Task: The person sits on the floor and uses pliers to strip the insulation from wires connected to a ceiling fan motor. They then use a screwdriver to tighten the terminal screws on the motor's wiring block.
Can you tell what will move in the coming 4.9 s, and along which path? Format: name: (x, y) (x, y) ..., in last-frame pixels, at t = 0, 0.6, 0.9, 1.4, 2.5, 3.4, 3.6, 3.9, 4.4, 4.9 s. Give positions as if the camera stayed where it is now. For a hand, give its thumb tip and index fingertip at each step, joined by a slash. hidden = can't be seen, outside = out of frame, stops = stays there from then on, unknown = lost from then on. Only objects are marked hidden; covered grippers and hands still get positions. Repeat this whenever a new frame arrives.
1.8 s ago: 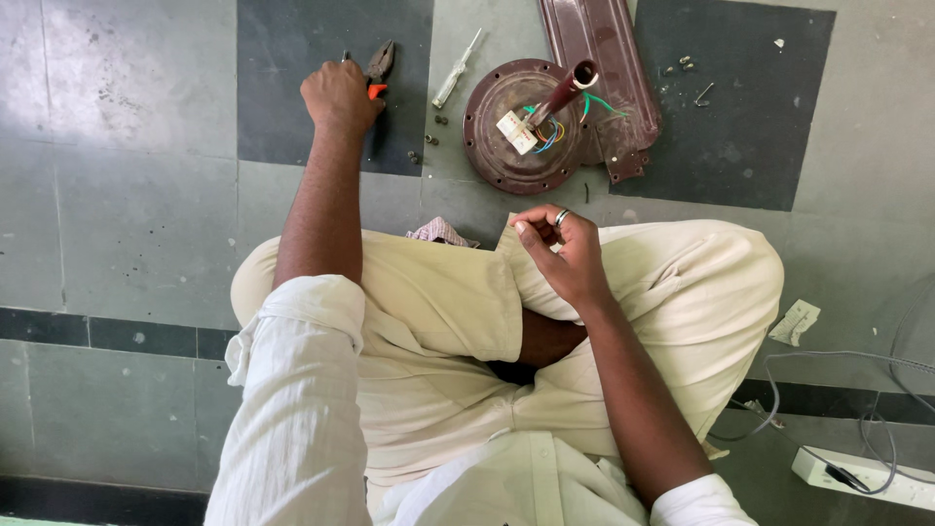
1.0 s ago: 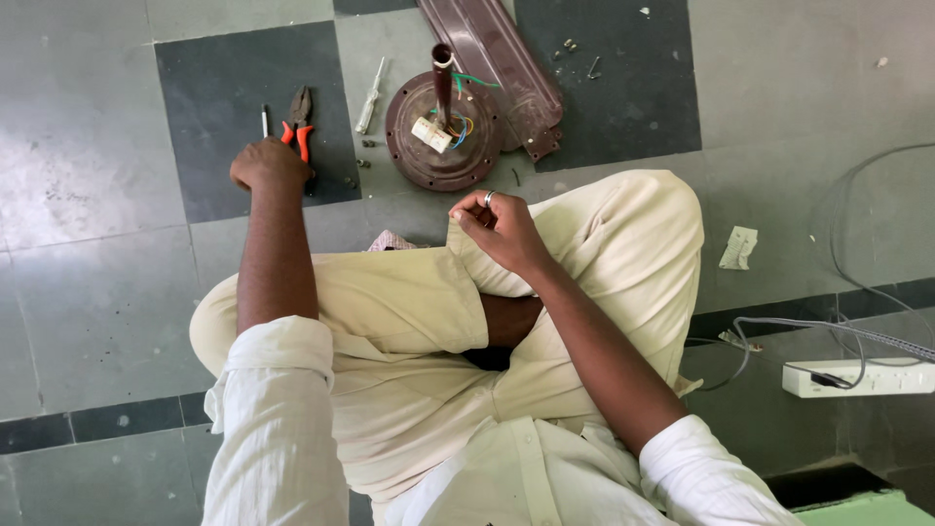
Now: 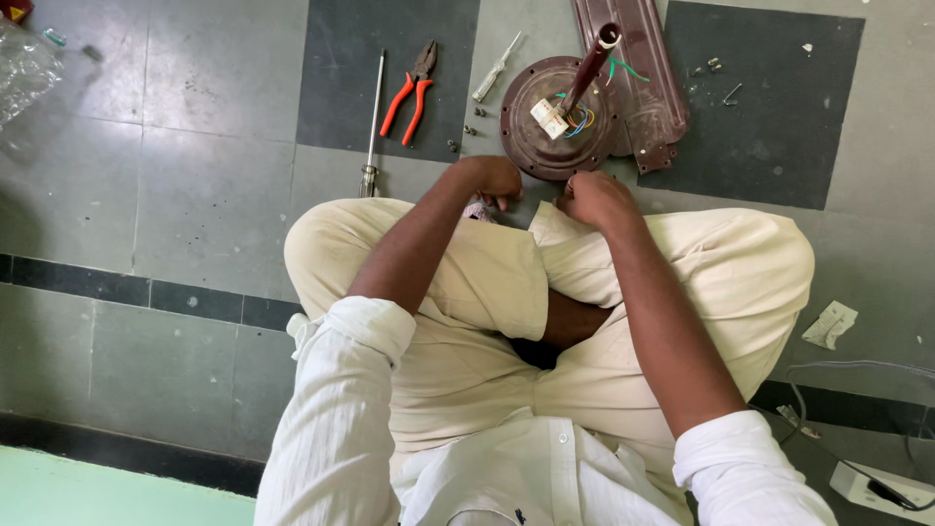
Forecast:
small metal screw: hidden hidden hidden hidden (690, 134) (623, 151) (627, 150) (628, 147) (622, 152) (621, 154)
left hand: (520, 199)/(508, 205) (492, 162)/(475, 143) (491, 156)/(465, 140) (496, 168)/(482, 149) (509, 190)/(486, 169) (515, 188)/(492, 165) stops
right hand: (564, 208)/(574, 202) (594, 180)/(600, 180) (684, 99)/(690, 84) (702, 90)/(702, 80) (695, 113)/(698, 111) (621, 154)/(629, 147) (624, 155)/(628, 144) (627, 152)/(628, 139) (624, 156)/(625, 146) (621, 158)/(624, 147)

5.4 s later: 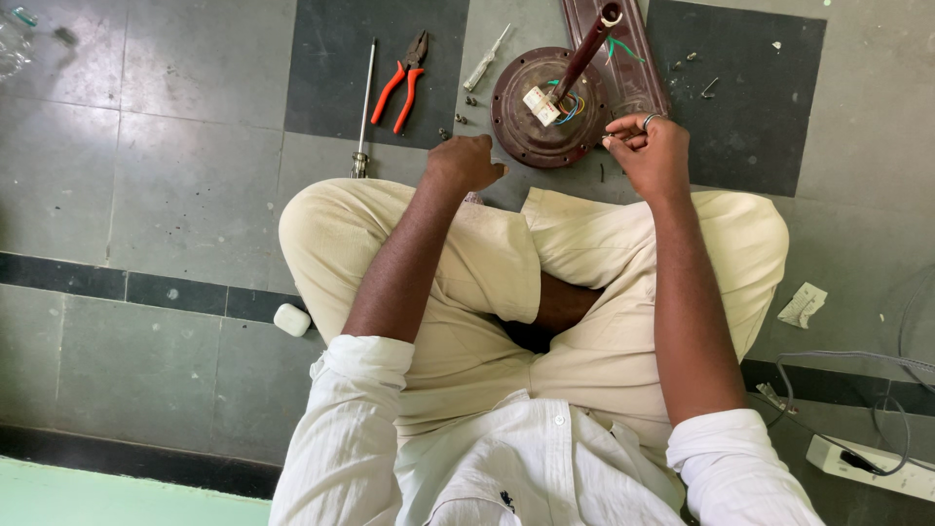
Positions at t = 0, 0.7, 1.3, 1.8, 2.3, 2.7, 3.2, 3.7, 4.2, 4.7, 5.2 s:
maroon ceiling fan motor with downrod: (549, 108) (549, 108) (549, 108) (549, 108) (549, 108) (541, 121) (538, 126) (538, 136) stops
left hand: (505, 171)/(480, 149) (504, 173)/(480, 151) (504, 175)/(481, 153) (506, 178)/(488, 144) (491, 139)/(483, 139) (487, 161)/(476, 156) (504, 179)/(478, 160) (501, 175)/(476, 158) (490, 154)/(477, 134) (510, 173)/(474, 129) (473, 133)/(479, 143)
right hand: (607, 139)/(610, 129) (606, 142)/(609, 131) (605, 144)/(608, 134) (605, 145)/(608, 137) (605, 142)/(609, 132) (603, 146)/(606, 135) (598, 152)/(603, 141) (616, 129)/(625, 121) (655, 74)/(665, 78) (637, 80)/(642, 73) (591, 51)/(584, 65)

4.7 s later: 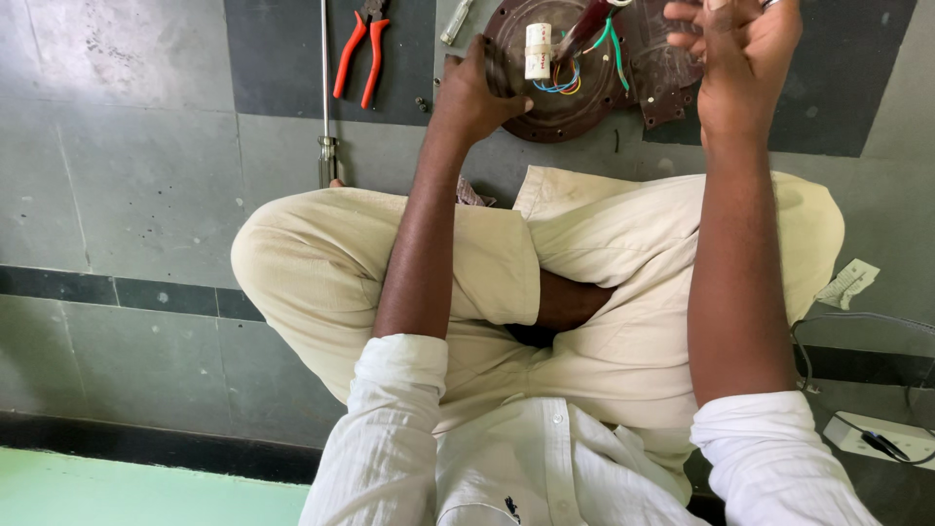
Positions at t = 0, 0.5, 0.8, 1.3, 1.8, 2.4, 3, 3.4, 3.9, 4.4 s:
maroon ceiling fan motor with downrod: (552, 67) (547, 66) (537, 71) (536, 73) (539, 74) (545, 69) (550, 74) (541, 88) (535, 76) (537, 78)
left hand: (522, 104)/(472, 37) (470, 48)/(481, 53) (470, 41)/(484, 66) (471, 38)/(481, 54) (479, 27)/(482, 53) (484, 34)/(477, 45) (486, 51)/(479, 68) (465, 24)/(471, 59) stops
right hand: outside outside outside/(615, 19) outside/(641, 17) outside outside outside outside outside outside

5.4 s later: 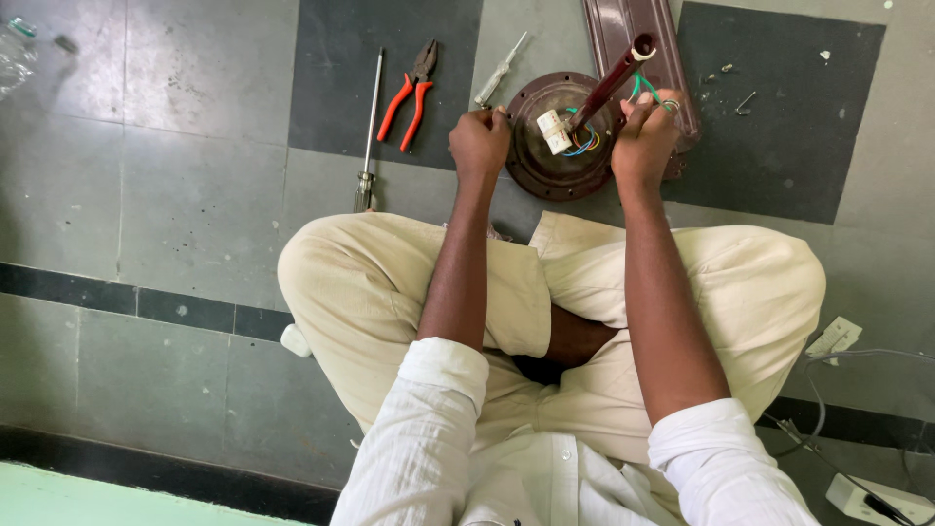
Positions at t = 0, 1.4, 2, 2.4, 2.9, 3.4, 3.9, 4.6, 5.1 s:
left hand: (500, 108)/(495, 117) (513, 130)/(502, 127) (514, 129)/(506, 131) (511, 130)/(503, 137) (508, 127)/(501, 122) (500, 151)/(498, 146) (519, 155)/(507, 165) (517, 158)/(507, 162) (521, 156)/(517, 154)
right hand: (646, 94)/(646, 98) (645, 70)/(649, 75) (641, 70)/(649, 73) (643, 66)/(647, 74) (668, 80)/(672, 85) (672, 153)/(670, 158) (660, 140)/(660, 144) (586, 124)/(601, 118) (587, 106)/(602, 129)

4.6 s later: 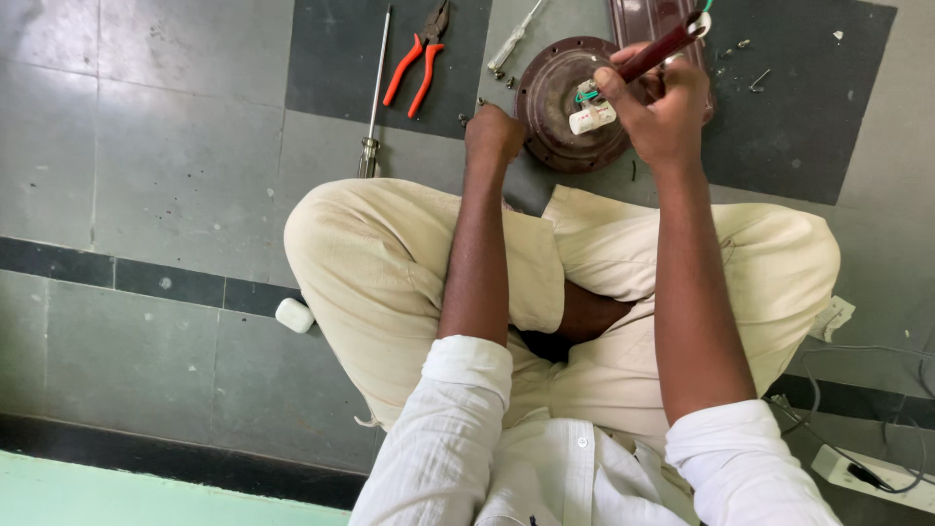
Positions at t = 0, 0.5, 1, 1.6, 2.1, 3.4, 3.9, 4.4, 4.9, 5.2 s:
left hand: (515, 124)/(504, 128) (520, 121)/(514, 120) (525, 128)/(517, 125) (527, 110)/(526, 111) (527, 105)/(520, 99) (524, 133)/(512, 135) (524, 138)/(510, 150) (520, 126)/(510, 144) (522, 121)/(512, 147) (525, 134)/(516, 150)
right hand: (604, 80)/(618, 75) (603, 61)/(616, 89) (624, 52)/(627, 81) (583, 87)/(603, 105) (591, 80)/(611, 96) (672, 116)/(665, 96) (666, 114)/(659, 100) (660, 123)/(650, 110) (652, 128)/(647, 112) (644, 133)/(637, 124)

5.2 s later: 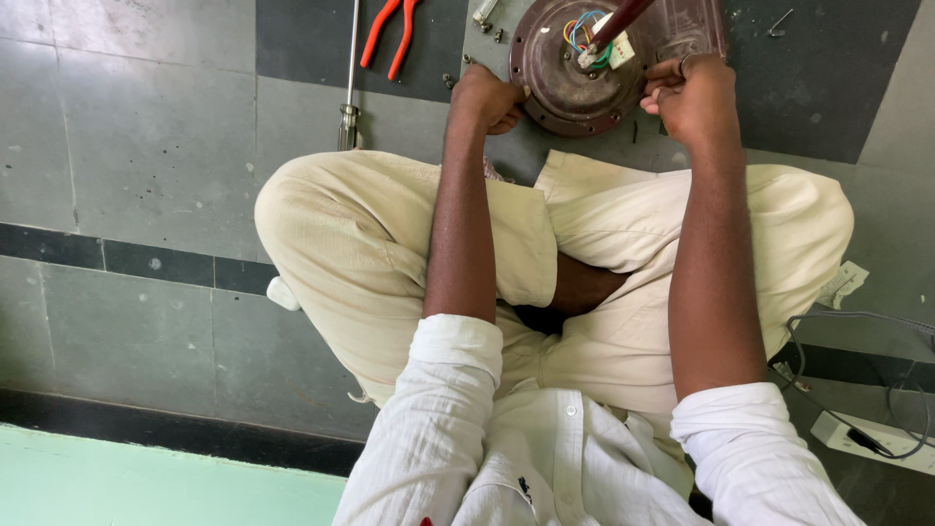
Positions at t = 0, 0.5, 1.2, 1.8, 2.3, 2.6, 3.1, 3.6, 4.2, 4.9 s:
left hand: (524, 87)/(514, 106) (518, 69)/(513, 109) (524, 99)/(517, 112) (515, 94)/(518, 118) (516, 96)/(507, 106) (514, 93)/(507, 106) (507, 86)/(499, 77) (512, 86)/(507, 100) (509, 83)/(500, 62) (515, 68)/(499, 62)

